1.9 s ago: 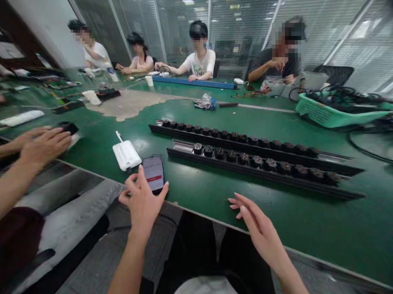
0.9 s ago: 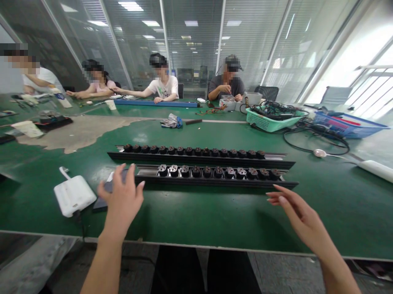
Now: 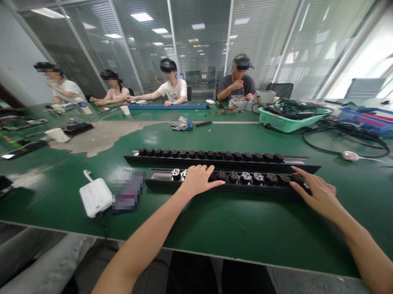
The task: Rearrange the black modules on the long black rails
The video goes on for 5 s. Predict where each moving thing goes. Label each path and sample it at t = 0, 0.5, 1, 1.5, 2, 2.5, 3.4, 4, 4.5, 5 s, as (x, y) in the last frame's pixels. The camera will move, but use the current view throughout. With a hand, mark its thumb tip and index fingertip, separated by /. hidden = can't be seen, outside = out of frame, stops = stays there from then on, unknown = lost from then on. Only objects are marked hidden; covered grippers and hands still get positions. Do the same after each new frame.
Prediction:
black socket module: (297, 179) (297, 179) (297, 179) (307, 183) (308, 182) (314, 183) (342, 185) (354, 184) (341, 179) (341, 179)

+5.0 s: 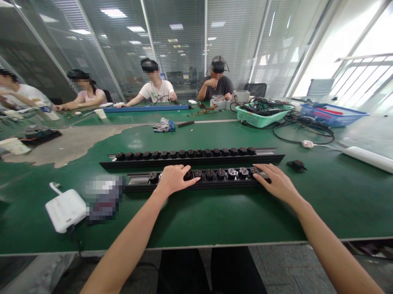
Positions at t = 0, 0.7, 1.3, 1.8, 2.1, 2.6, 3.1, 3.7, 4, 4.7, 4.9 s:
black socket module: (254, 171) (255, 172) (257, 172) (260, 172) (265, 171) (271, 172) (281, 171) (290, 171) (306, 175) stops
right hand: (256, 176)/(254, 165) (252, 174)/(251, 166) (253, 174)/(254, 168) (255, 173)/(255, 169) (259, 173)/(259, 168) (265, 172)/(265, 169) (275, 172)/(276, 168) (286, 172)/(286, 168) (300, 175)/(305, 174) (251, 171)/(249, 169) (240, 175)/(241, 170)

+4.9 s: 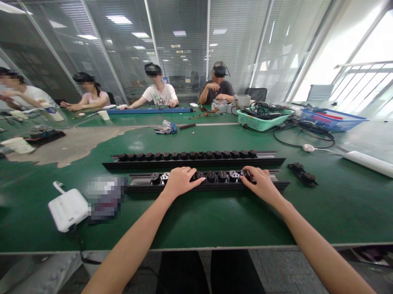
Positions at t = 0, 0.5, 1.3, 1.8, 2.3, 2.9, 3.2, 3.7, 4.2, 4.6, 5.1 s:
black socket module: (246, 175) (248, 174) (252, 175) (253, 175) (256, 174) (260, 174) (263, 173) (273, 173) (281, 172) (297, 174) (294, 174)
right hand: (241, 177)/(242, 171) (243, 175)/(243, 172) (247, 176)/(247, 171) (247, 176)/(249, 172) (251, 175)/(252, 171) (255, 175)/(257, 171) (258, 174)/(261, 171) (266, 173)/(270, 171) (274, 173)/(279, 170) (289, 174)/(295, 174) (290, 167)/(290, 165)

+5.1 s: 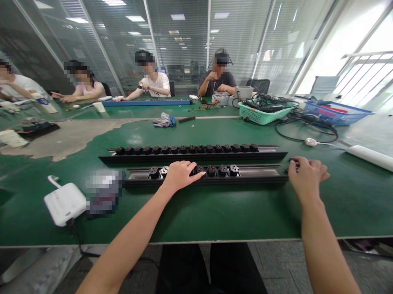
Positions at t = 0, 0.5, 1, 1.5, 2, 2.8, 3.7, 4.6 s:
black socket module: (234, 170) (234, 170) (234, 170) (235, 170) (238, 170) (244, 170) (248, 170) (252, 169)
right hand: (292, 162)/(292, 160) (233, 174)/(234, 167) (232, 172)/(233, 167) (233, 172)/(233, 166) (236, 172)/(237, 166) (241, 172)/(242, 167) (244, 170)/(244, 166) (248, 170)/(249, 166)

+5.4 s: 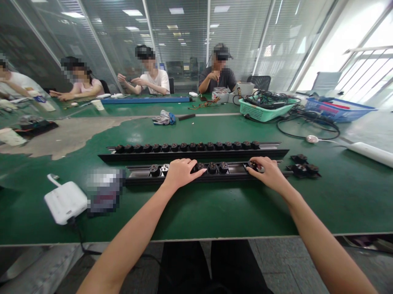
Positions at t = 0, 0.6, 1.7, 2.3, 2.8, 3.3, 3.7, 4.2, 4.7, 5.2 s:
black socket module: (255, 167) (256, 167) (264, 165) (266, 165) (266, 165) (269, 165) (272, 165) (276, 164) (279, 165) (281, 164)
right hand: (249, 168)/(249, 164) (251, 168)/(251, 163) (258, 167)/(260, 163) (259, 166)/(261, 163) (259, 164)/(261, 163) (262, 164)/(265, 163) (265, 163)/(269, 163) (268, 163)/(273, 163) (271, 163)/(276, 163) (273, 164)/(278, 163)

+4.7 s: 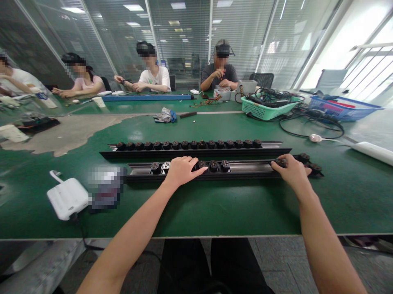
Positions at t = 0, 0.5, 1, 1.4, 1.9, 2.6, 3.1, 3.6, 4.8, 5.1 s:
black socket module: (281, 163) (282, 163) (284, 163) (286, 163) (288, 162) (292, 163) (297, 163) (298, 163) (323, 169) (332, 171)
right hand: (272, 162)/(278, 162) (274, 162)/(279, 162) (276, 162)/(280, 161) (277, 162)/(282, 162) (279, 162)/(284, 161) (284, 161)/(287, 161) (291, 162)/(296, 162) (292, 162)/(296, 162) (308, 165)/(308, 158) (258, 159)/(255, 156)

